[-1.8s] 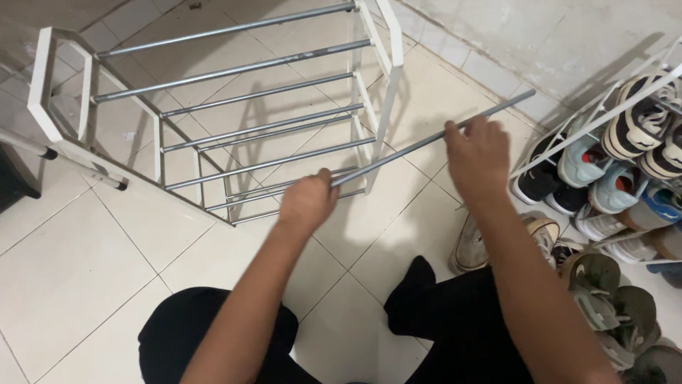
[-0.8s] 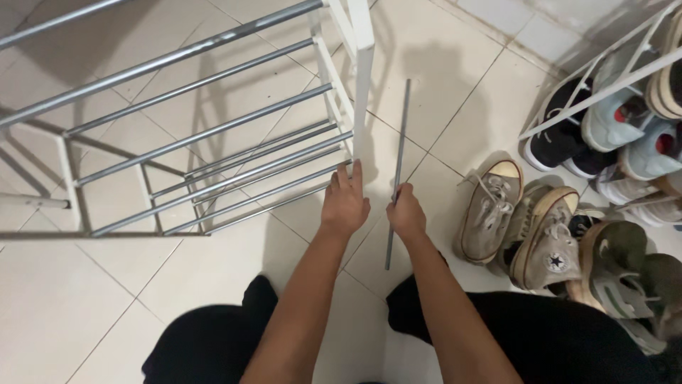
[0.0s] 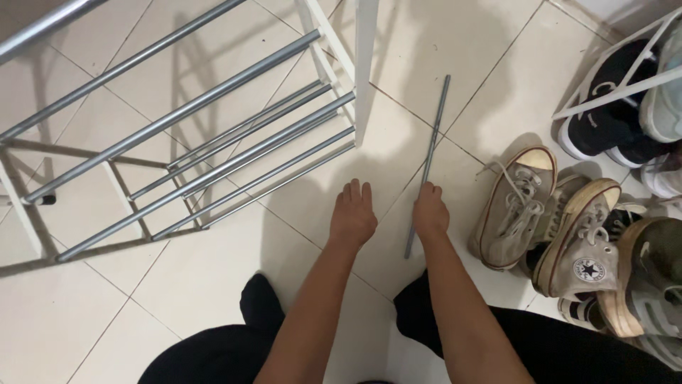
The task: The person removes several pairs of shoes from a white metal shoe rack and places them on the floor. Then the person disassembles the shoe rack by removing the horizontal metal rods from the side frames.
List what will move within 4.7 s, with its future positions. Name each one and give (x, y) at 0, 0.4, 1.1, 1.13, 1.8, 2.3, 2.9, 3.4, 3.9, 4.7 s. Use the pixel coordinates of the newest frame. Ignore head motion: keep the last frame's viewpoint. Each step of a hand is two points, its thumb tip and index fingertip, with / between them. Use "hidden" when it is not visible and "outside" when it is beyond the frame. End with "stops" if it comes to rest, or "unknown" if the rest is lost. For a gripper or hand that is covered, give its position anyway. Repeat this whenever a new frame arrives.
white shoe rack with metal rails: (192, 133) (192, 133) (192, 133) (192, 133) (262, 97) (284, 112) (294, 125) (299, 127) (298, 132) (312, 134)
gray metal rod: (428, 166) (409, 190) stops
gray metal rod: (48, 23) (48, 23) (48, 23) (48, 23) (170, 104) (231, 136) (266, 144) (277, 146) (269, 164) (282, 169)
left hand: (365, 212)/(363, 184) (357, 215)/(350, 184) (58, 235)/outside (53, 237)/outside (7, 240)/outside outside outside outside outside outside
right hand: (418, 201)/(426, 192) (395, 172)/(404, 163) (158, 107)/(96, 22) (160, 106)/(91, 15) (121, 149)/(114, 135) (4, 258)/outside outside/(55, 232) (1, 250)/(49, 237) outside (20, 262)/outside

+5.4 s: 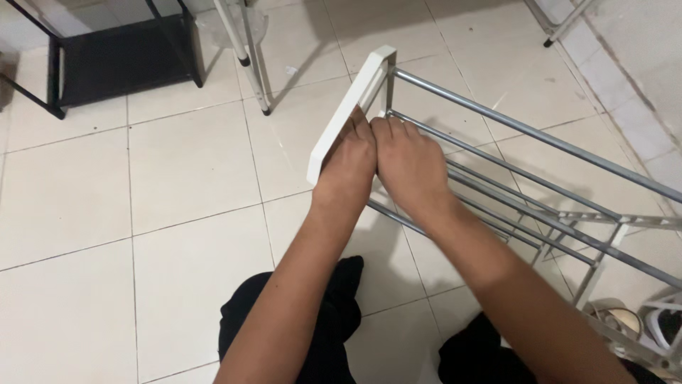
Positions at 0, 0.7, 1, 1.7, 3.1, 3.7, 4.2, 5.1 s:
white shoe rack with metal rails: (490, 197) (497, 203) (498, 204) (501, 206) (501, 211) (501, 211) (504, 214) (498, 206)
gray metal rod: (527, 209) (535, 218) (536, 218) (537, 218) (535, 220) (537, 221) (538, 218) (550, 221)
left hand: (352, 144)/(349, 106) (358, 156)/(355, 108) (357, 150)/(358, 111) (362, 152)/(362, 113) (362, 143)/(366, 106) (364, 137)/(367, 106) (365, 141)/(369, 106) (370, 142)/(373, 103)
right hand: (382, 148)/(381, 133) (383, 135)/(385, 146) (384, 145)/(383, 128) (384, 139)/(383, 137) (388, 143)/(389, 133) (388, 140)/(387, 130) (390, 136)/(390, 131) (487, 192)/(501, 178)

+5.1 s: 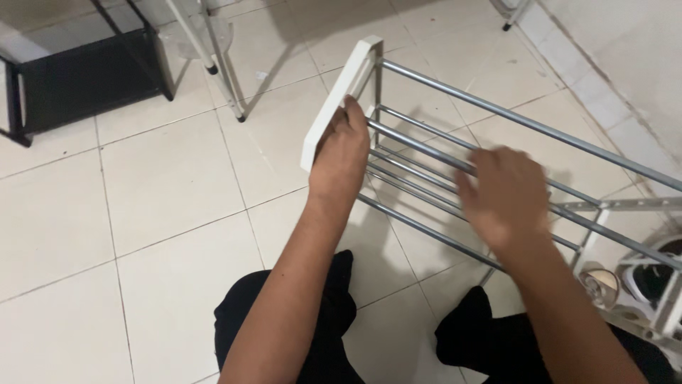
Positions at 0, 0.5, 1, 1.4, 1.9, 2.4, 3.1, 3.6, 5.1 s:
white shoe rack with metal rails: (474, 187) (467, 184) (425, 167) (410, 163) (388, 189) (381, 187) (375, 185) (373, 186) (395, 153)
gray metal rod: (522, 194) (494, 179) (449, 159) (441, 148) (419, 193) (403, 190) (395, 187) (389, 188) (340, 136)
left hand: (345, 140)/(341, 102) (417, 160)/(423, 130) (440, 162)/(425, 152) (508, 191)/(528, 162) (586, 198)/(597, 177) (571, 188)/(576, 185) (577, 179)/(563, 178) (573, 186)/(549, 188) (465, 154)/(493, 121)
right hand: (461, 174)/(472, 159) (498, 189)/(516, 185) (585, 210)/(655, 189) (613, 204)/(658, 176) (605, 208)/(645, 175) (586, 204)/(627, 180) (587, 200)/(626, 175) (597, 201)/(629, 180) (589, 130)/(610, 100)

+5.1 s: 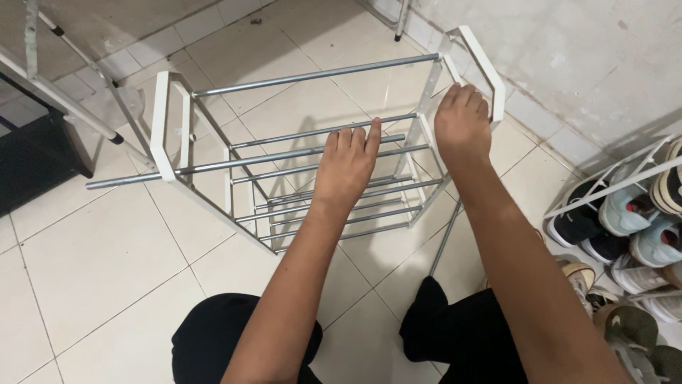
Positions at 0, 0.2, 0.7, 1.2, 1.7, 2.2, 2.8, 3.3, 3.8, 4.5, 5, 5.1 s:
white shoe rack with metal rails: (320, 165) (329, 164) (329, 164) (329, 164) (329, 164) (329, 164) (329, 164) (329, 164) (329, 164) (363, 158) (366, 177) (364, 182)
gray metal rod: (247, 161) (253, 161) (350, 158) (471, 197) (481, 222) (462, 223) (459, 228) (447, 230) stops
gray metal rod: (318, 75) (318, 75) (318, 75) (318, 75) (318, 75) (318, 75) (318, 75) (318, 75) (318, 75) (352, 75) (361, 97) (362, 104)
left hand: (361, 151)/(373, 119) (364, 153)/(377, 119) (390, 164)/(372, 159) (443, 214)/(426, 213) (461, 238)/(453, 225) (436, 231)/(438, 208) (433, 238)/(435, 220) (427, 228)/(431, 214) (356, 159)/(358, 137) (267, 160)/(228, 131) (258, 134)/(206, 114) (242, 136)/(201, 128)
right hand: (454, 109)/(461, 83) (425, 132)/(422, 111) (493, 160)/(481, 150) (502, 185)/(508, 171) (466, 226)/(483, 225) (452, 230)/(457, 232) (454, 235)/(459, 229) (457, 218)/(460, 219) (403, 157)/(406, 155) (344, 109)/(339, 65) (347, 134)/(346, 91) (346, 142)/(346, 98)

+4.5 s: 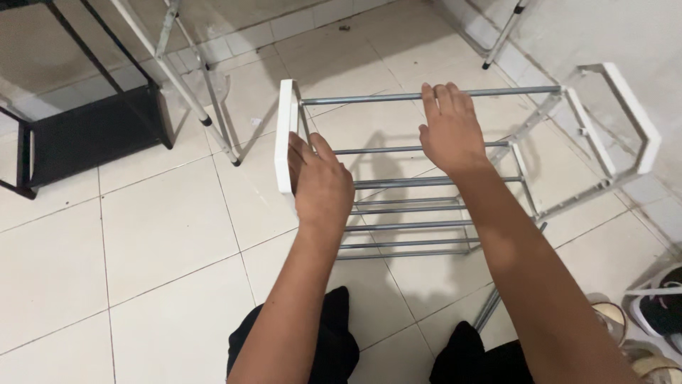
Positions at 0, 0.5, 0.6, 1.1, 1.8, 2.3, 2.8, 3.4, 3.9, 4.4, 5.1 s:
white shoe rack with metal rails: (426, 181) (427, 201) (424, 206) (428, 210) (437, 228) (440, 228) (442, 230) (444, 233) (445, 233) (445, 235) (447, 240)
gray metal rod: (432, 96) (440, 120) (440, 128) (448, 143) (471, 165) (477, 166) (481, 168) (480, 172) (478, 169) (477, 168) (483, 176)
left hand: (338, 169)/(308, 136) (336, 143)/(293, 117) (320, 143)/(284, 129) (290, 138)/(291, 139) (303, 148)/(300, 156) (303, 149)/(303, 153) (307, 158)/(301, 143) (299, 149)/(301, 153) (303, 154)/(302, 146) (307, 153)/(306, 149) (308, 149)/(311, 157)
right hand: (421, 130)/(427, 86) (424, 156)/(435, 114) (423, 165)/(434, 122) (372, 158)/(378, 131) (344, 143)/(352, 155) (333, 153)/(353, 151) (323, 158)/(328, 143) (318, 140)/(324, 155) (331, 153)/(328, 142) (326, 144)/(333, 158) (329, 151)/(341, 157)

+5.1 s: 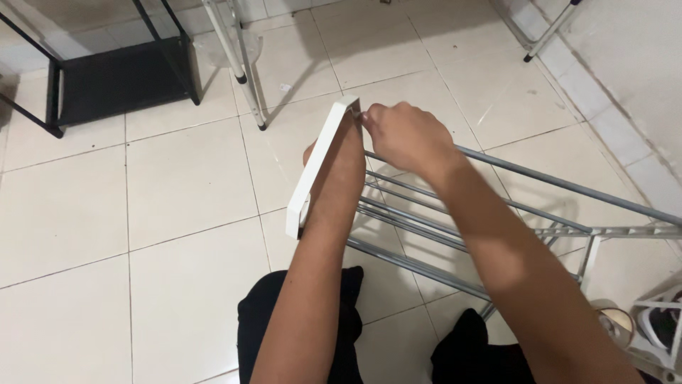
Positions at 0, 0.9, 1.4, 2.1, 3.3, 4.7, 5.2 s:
white shoe rack with metal rails: (469, 229) (468, 224) (466, 220) (473, 224) (431, 223) (417, 206) (413, 213)
gray metal rod: (520, 170) (522, 170) (522, 162) (492, 155) (445, 158) (426, 141) (419, 158)
left hand: (353, 113)/(351, 123) (339, 106)/(349, 120) (343, 110)/(339, 111) (368, 144)/(332, 106) (547, 165)/(533, 160) (615, 147)/(599, 143) (619, 150)/(581, 146)
right hand: (369, 120)/(379, 129) (348, 104)/(356, 124) (373, 131)/(378, 114) (550, 177)/(573, 174) (602, 181)/(645, 169) (626, 163)/(627, 158) (626, 163)/(628, 154)

